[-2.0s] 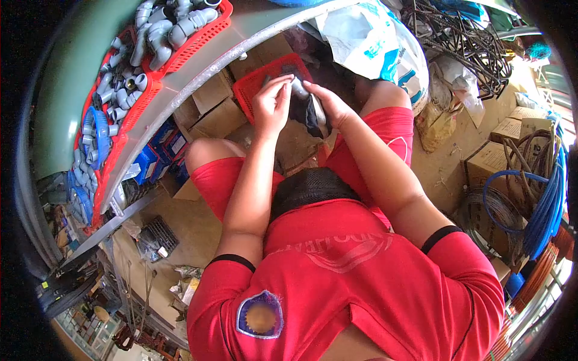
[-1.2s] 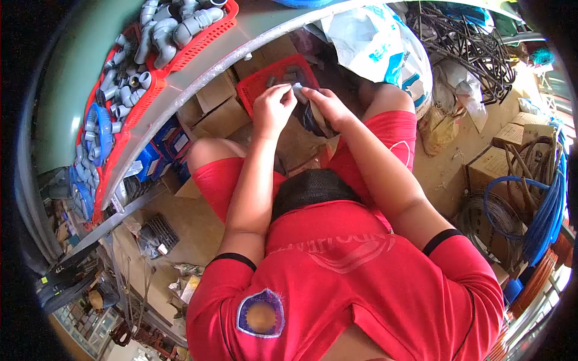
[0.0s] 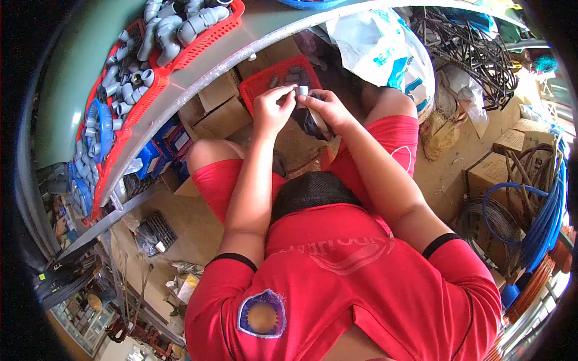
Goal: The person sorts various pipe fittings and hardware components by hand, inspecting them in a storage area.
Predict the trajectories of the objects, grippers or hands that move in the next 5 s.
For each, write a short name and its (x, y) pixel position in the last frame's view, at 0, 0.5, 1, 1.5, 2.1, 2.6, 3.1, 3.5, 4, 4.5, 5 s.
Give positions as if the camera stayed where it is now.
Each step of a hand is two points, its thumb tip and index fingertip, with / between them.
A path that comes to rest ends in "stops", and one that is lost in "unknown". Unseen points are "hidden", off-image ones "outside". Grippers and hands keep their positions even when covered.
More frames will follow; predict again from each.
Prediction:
black cloth with pale stripe: (314, 123) (319, 122) (320, 124) (320, 120) (332, 102) (344, 105) (282, 210) (353, 212) (373, 243) (363, 239) (352, 208)
grey PVC pipe fitting: (303, 92) (306, 92) (273, 81) hidden hidden hidden hidden hidden hidden hidden hidden
grey PVC pipe fitting: hidden hidden hidden hidden (87, 132) (76, 155) hidden hidden hidden hidden hidden
left hand: (293, 93)/(292, 87) (298, 91)/(302, 92) (264, 84)/(268, 86) (283, 69)/(284, 71) (95, 129)/(93, 134) (72, 159)/(65, 157) (257, 184)/(253, 174) (348, 234)/(355, 201) (361, 233)/(366, 178) (355, 248)/(360, 222) (339, 211)/(347, 151)
right hand: (302, 97)/(300, 102) (307, 92)/(304, 106) (311, 91)/(313, 106) (313, 89)/(312, 99) (353, 80)/(334, 75) (383, 82)/(352, 72) (275, 234)/(266, 158) (387, 180)/(373, 171) (361, 267)/(353, 206) (411, 206)/(362, 203) (359, 226)/(387, 183)

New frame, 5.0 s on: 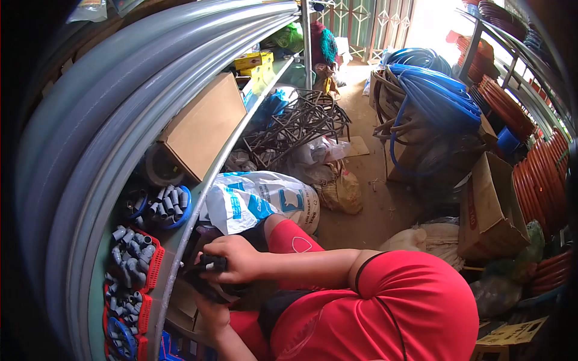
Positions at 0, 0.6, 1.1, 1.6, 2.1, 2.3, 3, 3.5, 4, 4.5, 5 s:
black cloth with pale stripe: (217, 278) (226, 283) (226, 277) (235, 284) (220, 281) (228, 271) (225, 254) (227, 265) (246, 256) (245, 256) (238, 256)
left hand: (218, 284)/(205, 264) (213, 284)/(213, 283) (213, 282)/(211, 274) (218, 287)/(214, 276) (227, 282)/(196, 262) (232, 276)/(207, 260) (235, 267)/(232, 259) (237, 279)/(236, 277) (207, 278)/(211, 275) (201, 279)/(201, 281) (120, 329)/(118, 329)
right hand: (210, 277)/(208, 259) (221, 277)/(199, 271) (213, 239)/(205, 262) (220, 282)/(200, 274) (212, 276)/(195, 253) (215, 241)/(210, 252) (222, 224)/(212, 234) (214, 252)/(217, 250) (239, 235)/(228, 242) (235, 235)/(231, 245) (233, 237)/(227, 246)

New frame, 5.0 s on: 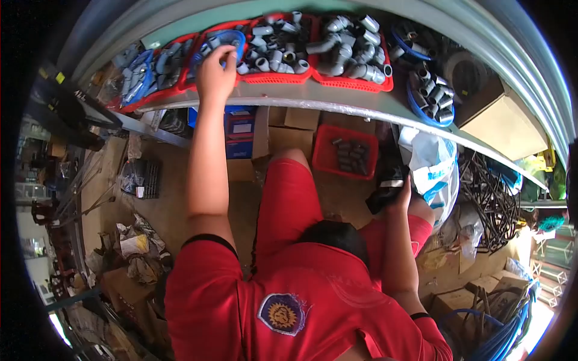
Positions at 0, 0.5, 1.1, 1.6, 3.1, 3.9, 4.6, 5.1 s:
black cloth with pale stripe: (387, 183) (387, 187) (399, 186) (366, 195) (428, 222) (427, 253) (426, 234) (423, 230)
left hand: (236, 53)/(234, 50) (205, 67)/(200, 58) (191, 58)/(189, 44) (385, 200)/(393, 179) (413, 210)/(421, 201) (423, 239)/(439, 230) (415, 240)/(434, 215) (410, 234)/(421, 211)
right hand: (407, 175)/(396, 168) (410, 179)/(399, 170) (426, 185)/(416, 171) (374, 196)/(400, 161) (424, 225)/(455, 201) (440, 238)/(435, 219) (464, 213)/(445, 197) (459, 216)/(447, 207)

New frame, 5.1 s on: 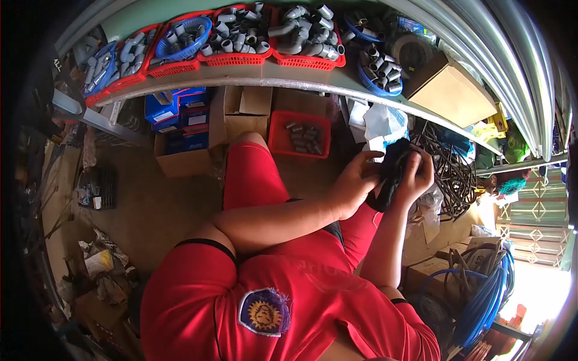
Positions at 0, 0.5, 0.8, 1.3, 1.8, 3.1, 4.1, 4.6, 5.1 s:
black cloth with pale stripe: (392, 173) (399, 178) (396, 171) (357, 174) (333, 173) (364, 162) (402, 162) (354, 171) (376, 177)
grey PVC pipe fitting: hidden (379, 174) (385, 174) (312, 125) (289, 134) hidden hidden hidden hidden
left hand: (380, 180)/(386, 159) (382, 186)/(387, 163) (383, 184)/(386, 165) (317, 132)/(315, 125) (283, 125)/(276, 120) (198, 3)/outside (389, 183)/(396, 166) (377, 171)/(386, 154) (385, 174)/(396, 145)
right hand: (423, 153)/(409, 151) (429, 159)/(409, 151) (410, 158)/(400, 145) (373, 164)/(364, 157) (345, 158)/(341, 157) (386, 158)/(379, 154) (430, 150)/(417, 136) (381, 178)/(387, 146) (393, 172)/(386, 149)

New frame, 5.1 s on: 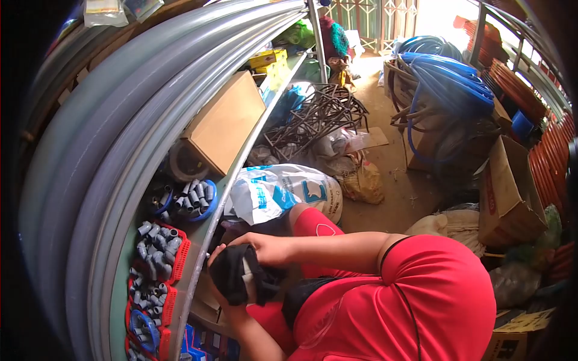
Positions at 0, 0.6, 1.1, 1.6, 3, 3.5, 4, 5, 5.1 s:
black cloth with pale stripe: (242, 274) (245, 279) (239, 259) (241, 261) (253, 256) (260, 255) (265, 246) stops
left hand: (240, 267)/(222, 250) (235, 262)/(229, 247) (237, 265)/(225, 253) (233, 264)/(231, 254) (244, 263)/(245, 252) (259, 268)/(253, 259) (250, 266)/(242, 261) (203, 284)/(206, 286) (179, 298)/(182, 300)
right hand: (237, 264)/(225, 259) (241, 274)/(225, 263) (240, 245)/(232, 239) (253, 256)/(220, 239) (256, 255)/(247, 247) (253, 257)/(235, 240) (258, 256)/(252, 251) (262, 235)/(258, 234) (262, 230)/(257, 236)

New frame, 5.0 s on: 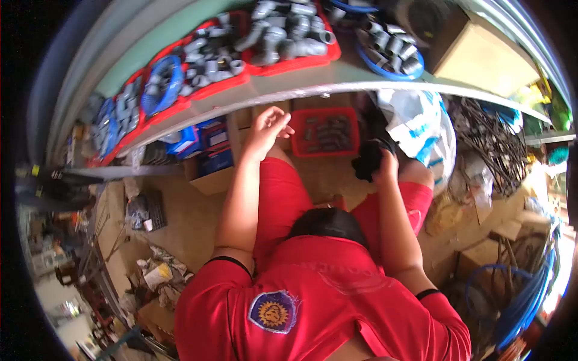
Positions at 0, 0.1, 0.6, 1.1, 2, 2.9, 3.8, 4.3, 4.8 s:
black cloth with pale stripe: (369, 159) (372, 156) (366, 152) (355, 170) (392, 193) (381, 214) (398, 212) (374, 209) (404, 174)
grey PVC pipe fitting: hidden hidden hidden (303, 163) hidden hidden hidden hidden (370, 185)
left hand: (285, 115)/(284, 118) (244, 109)/(244, 111) (175, 82)/(165, 84) (293, 171)/(288, 154) (352, 230)/(352, 229) (347, 228)/(355, 223) (360, 234)/(364, 227) (360, 223)/(368, 206) (362, 195)/(353, 191)
right hand: (381, 146)/(378, 140) (386, 145)/(376, 139) (391, 149)/(367, 141) (370, 169)/(354, 146) (410, 176)/(399, 157) (375, 205)/(371, 194) (397, 199)/(400, 182) (380, 210)/(380, 192) (414, 163)/(405, 158)

